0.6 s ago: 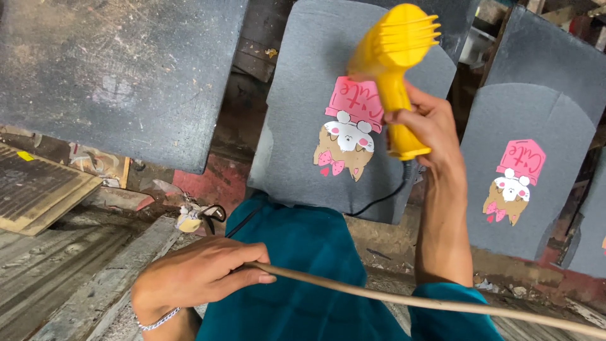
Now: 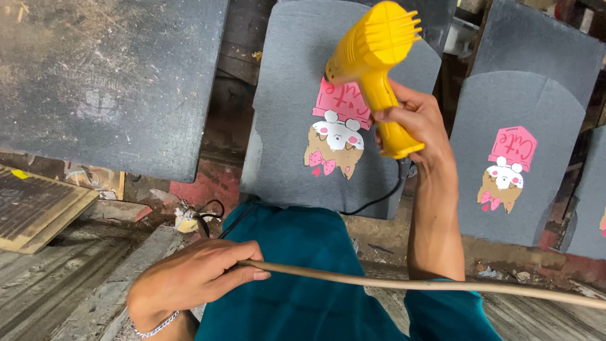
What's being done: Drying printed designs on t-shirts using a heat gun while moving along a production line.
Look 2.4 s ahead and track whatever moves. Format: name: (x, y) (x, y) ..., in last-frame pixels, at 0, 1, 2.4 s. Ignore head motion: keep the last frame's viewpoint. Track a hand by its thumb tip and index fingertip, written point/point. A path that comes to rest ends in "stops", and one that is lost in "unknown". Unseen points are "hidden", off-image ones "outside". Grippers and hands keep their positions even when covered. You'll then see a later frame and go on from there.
yellow heat gun: (375, 59) (433, 82) (260, 156)
beige power cable: (417, 285) (423, 282) (268, 313)
left hand: (262, 273)/(249, 281) (267, 268)/(251, 275) (127, 267)/(147, 255)
right hand: (377, 118)/(369, 82) (423, 134)/(417, 108) (236, 226)/(267, 173)

